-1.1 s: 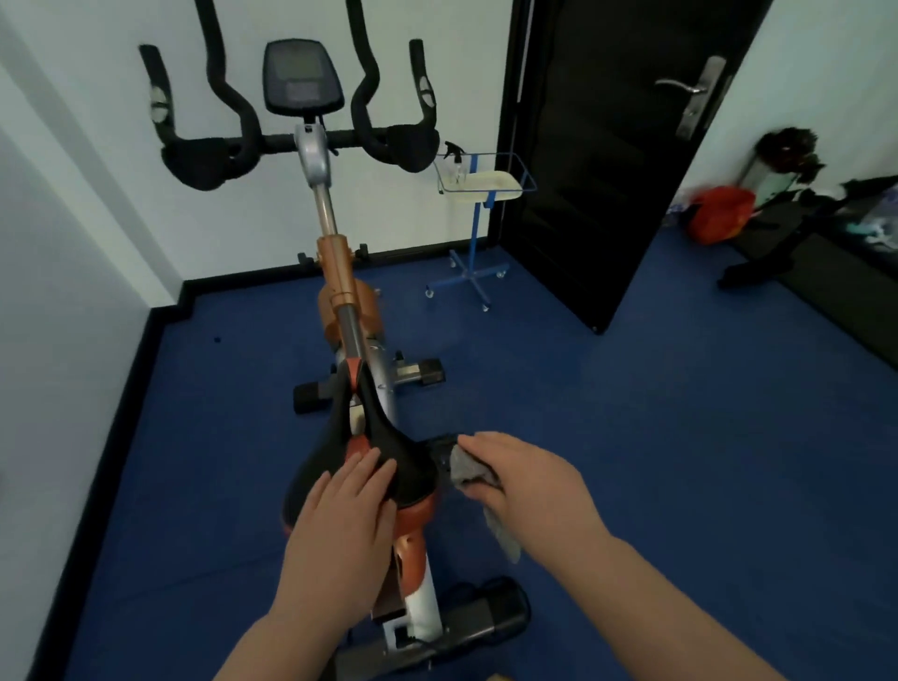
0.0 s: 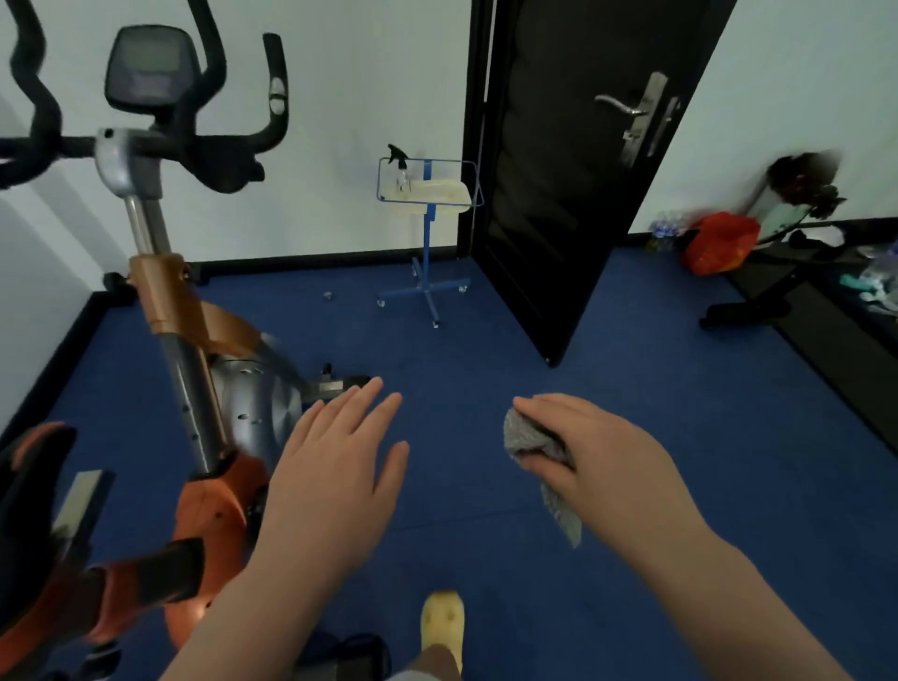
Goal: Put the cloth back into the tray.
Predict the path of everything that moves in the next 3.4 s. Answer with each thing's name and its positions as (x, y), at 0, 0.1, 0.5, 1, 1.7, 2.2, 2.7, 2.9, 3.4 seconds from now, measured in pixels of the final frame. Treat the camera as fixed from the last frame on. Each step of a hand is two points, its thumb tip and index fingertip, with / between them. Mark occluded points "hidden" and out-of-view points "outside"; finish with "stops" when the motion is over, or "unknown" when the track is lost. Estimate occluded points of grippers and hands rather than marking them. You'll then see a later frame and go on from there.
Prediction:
grey cloth: (536, 449) (537, 401) (517, 263) (516, 175) (476, 115) (462, 120) (441, 170) (433, 187) (437, 169)
left hand: (404, 440)/(395, 394) (420, 404)/(409, 366) (446, 276)/(438, 265) (467, 193)/(455, 192) (435, 120)/(427, 127) (424, 121)/(419, 120) (417, 140)/(411, 140) (414, 150)/(408, 150) (409, 126)/(404, 125)
right hand: (516, 452)/(504, 390) (520, 408)/(509, 355) (505, 275)/(496, 244) (506, 186)/(498, 169) (472, 124)/(466, 113) (458, 125)/(455, 123) (439, 172)/(437, 175) (434, 188)/(432, 191) (440, 162)/(435, 157)

